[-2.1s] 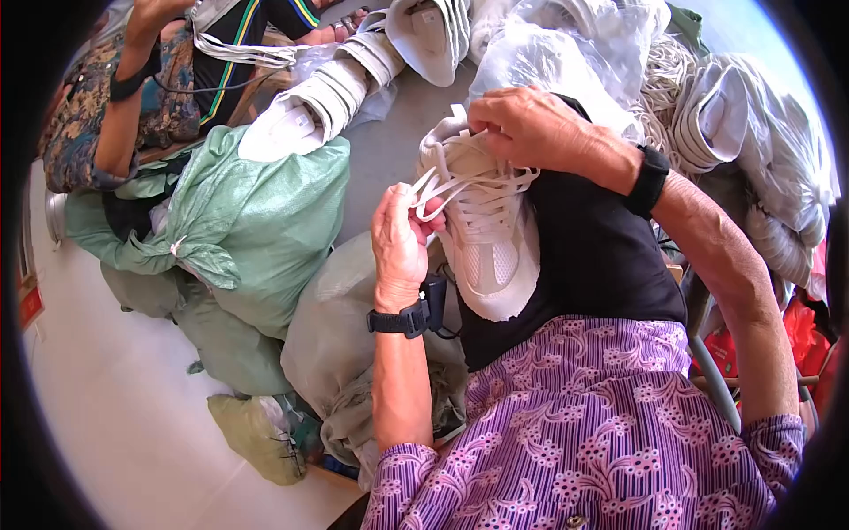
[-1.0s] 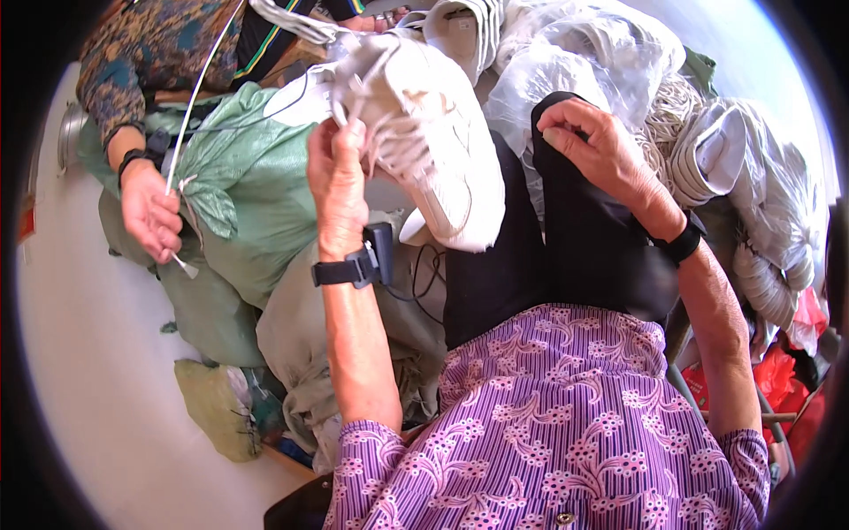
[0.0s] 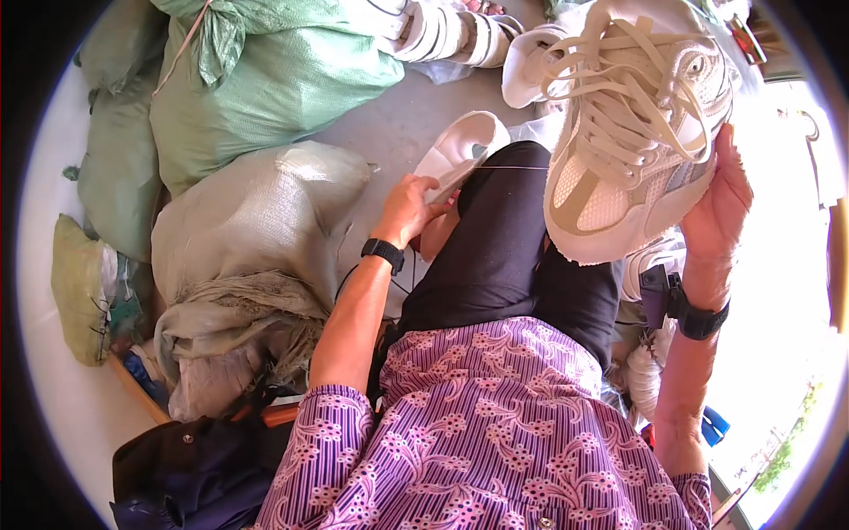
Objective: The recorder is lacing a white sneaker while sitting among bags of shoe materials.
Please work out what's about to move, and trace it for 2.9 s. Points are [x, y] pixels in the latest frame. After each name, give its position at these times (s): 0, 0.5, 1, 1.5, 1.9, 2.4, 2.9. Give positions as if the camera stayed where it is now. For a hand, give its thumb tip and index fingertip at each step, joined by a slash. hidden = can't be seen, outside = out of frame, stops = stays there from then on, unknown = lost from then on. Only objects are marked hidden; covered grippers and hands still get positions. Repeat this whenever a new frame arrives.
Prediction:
laced white sneaker upper: [634, 132] [695, 153] [485, 192] [478, 217] [473, 229] [594, 65] [727, 251]
nested white sneaker uppers: [459, 152] [434, 89] [584, 218] [579, 249] [574, 268] [700, 214] [747, 278]
left hand: [451, 204]/[434, 181] [436, 140]/[429, 134] [568, 369]/[580, 357] [466, 153]/[452, 143] [452, 194]/[448, 170] [616, 287]/[611, 92] [601, 244]/[602, 240]
right hand: [733, 144]/[713, 105] [765, 173]/[759, 126] [516, 260]/[510, 242] [505, 312]/[497, 282] [471, 319]/[475, 255] [602, 284]/[649, 197] [702, 264]/[710, 251]

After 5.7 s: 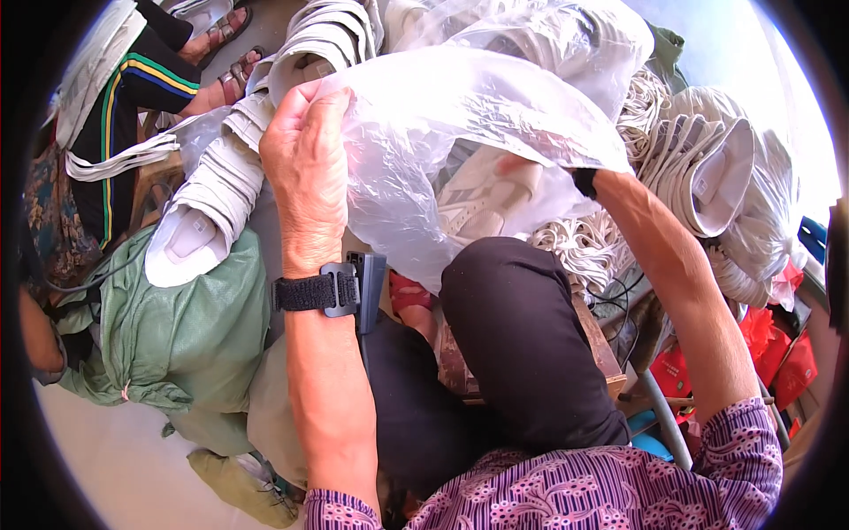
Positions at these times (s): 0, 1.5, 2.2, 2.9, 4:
translucent plastic bag: [451, 132] [602, 398] stops
white sneaker upper with open eyelets: [488, 196] [472, 519] [398, 436] [416, 429] [413, 419]
left hand: [334, 83]/[345, 83] [268, 519]/[306, 468] [263, 454]/[272, 402] [283, 420]/[302, 375] [328, 410]/[301, 390]
right hand: [601, 258]/[606, 225] outside/[668, 478] [485, 472]/[498, 417] [502, 450]/[493, 426] [475, 430]/[470, 427]

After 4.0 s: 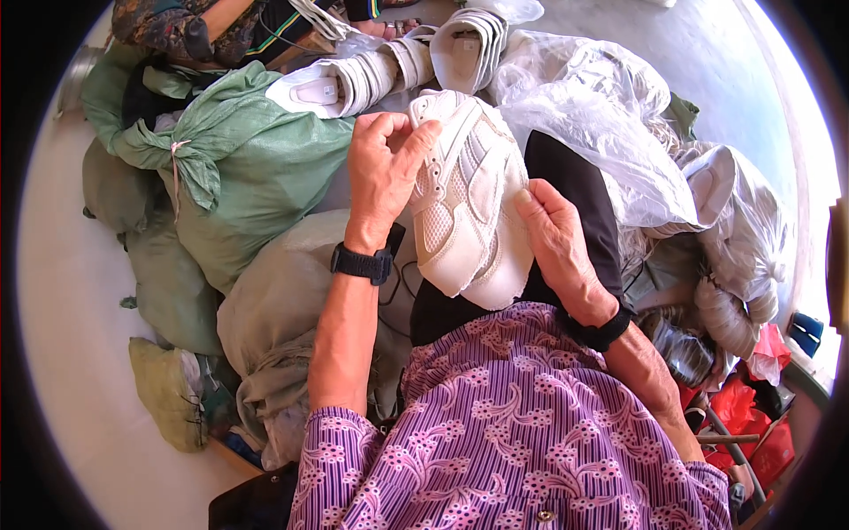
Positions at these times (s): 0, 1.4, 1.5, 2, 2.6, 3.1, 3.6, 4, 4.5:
translucent plastic bag: [604, 146] [589, 125] [576, 103] [605, 141] stops
white sneaker upper with open eyelets: [464, 199] [482, 207] [483, 208] [494, 212] [460, 214] [458, 209] [504, 182] stops
flat white shoelace: hidden hidden hidden hidden hidden hidden [601, 234] [612, 235] [583, 203]
bundle of white shoelaces: hidden hidden hidden hidden [611, 233] [611, 233] [611, 233] [611, 233] [602, 216]
left hand: [431, 128]/[411, 125] [484, 127]/[457, 135] [493, 125]/[460, 132] [511, 127]/[483, 129] [434, 127]/[435, 144] [429, 119]/[422, 126] [480, 118]/[463, 115] [588, 225]/[586, 252] [544, 188]/[551, 223]
right hand: [517, 194]/[509, 210] [573, 150]/[581, 138] [573, 120]/[581, 97] [584, 143]/[583, 137] [613, 296]/[606, 296] [586, 222]/[586, 221] [606, 243]/[602, 243] [559, 319]/[568, 310] [598, 232]/[604, 227]

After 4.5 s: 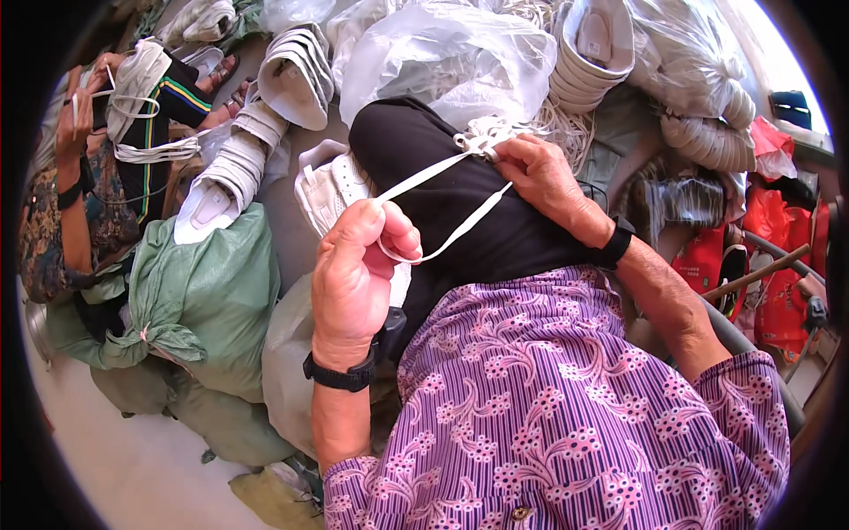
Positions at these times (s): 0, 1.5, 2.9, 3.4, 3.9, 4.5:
flat white shoelace: [418, 182] [561, 94] [440, 239] [358, 187] [446, 211] [353, 249]
bundle of white shoelaces: [504, 135] [514, 136] [518, 160] stops
left hand: [362, 205]/[399, 226] [513, 145]/[481, 117] [255, 144]/[287, 124] [149, 333]/[150, 332] [324, 248]/[328, 239] [340, 273]/[345, 256]
right hand: [499, 163]/[501, 153] [695, 110]/[594, 81] [560, 281]/[559, 277] [757, 77]/[751, 62] unknown

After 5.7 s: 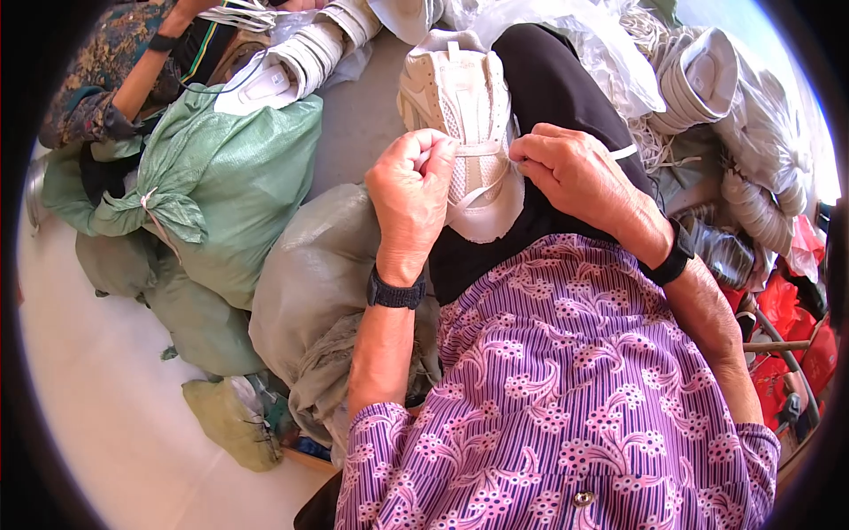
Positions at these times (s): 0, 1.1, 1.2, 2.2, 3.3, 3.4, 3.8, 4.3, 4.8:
flat white shoelace: [480, 172] [474, 184] [473, 185] [448, 142] [500, 142] [474, 151] [465, 154] [445, 126] [446, 145]
left hand: [449, 141]/[446, 143] [438, 140]/[430, 140] [437, 143]/[431, 148] [446, 151]/[441, 142] [344, 205]/[358, 193] [190, 271]/[202, 260] [152, 374]/[151, 373] [176, 445]/[182, 449] [254, 251]/[260, 236]
right hand: [529, 160]/[522, 156] [520, 174]/[516, 172] [522, 173]/[518, 169] [485, 134]/[488, 128] [647, 42]/[632, 26] [712, 54]/[700, 36] unknown

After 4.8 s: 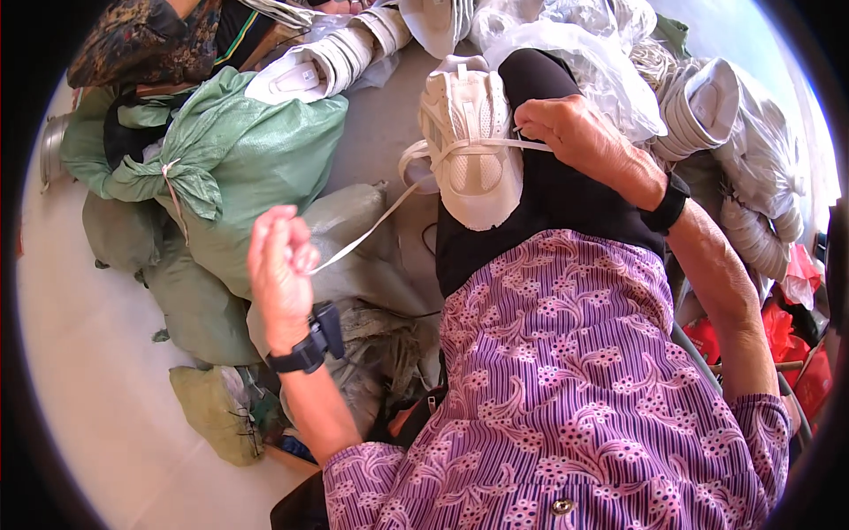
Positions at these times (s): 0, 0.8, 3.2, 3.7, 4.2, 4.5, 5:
white sneaker upper with open eyelets: [471, 143] [471, 143] [473, 124] [478, 109] [445, 163] [461, 144] [446, 148]
flat white shoelace: [467, 143] [463, 137] [447, 102] [585, 88] [426, 159] [468, 143] [452, 140]
left hand: [276, 220]/[284, 208] [451, 147]/[450, 125] [495, 137]/[492, 120] [548, 95]/[550, 88] [223, 220]/[240, 220] [198, 315]/[202, 314] [264, 234]/[282, 229]
right hand: [526, 128]/[526, 123] [467, 135]/[457, 145] unknown

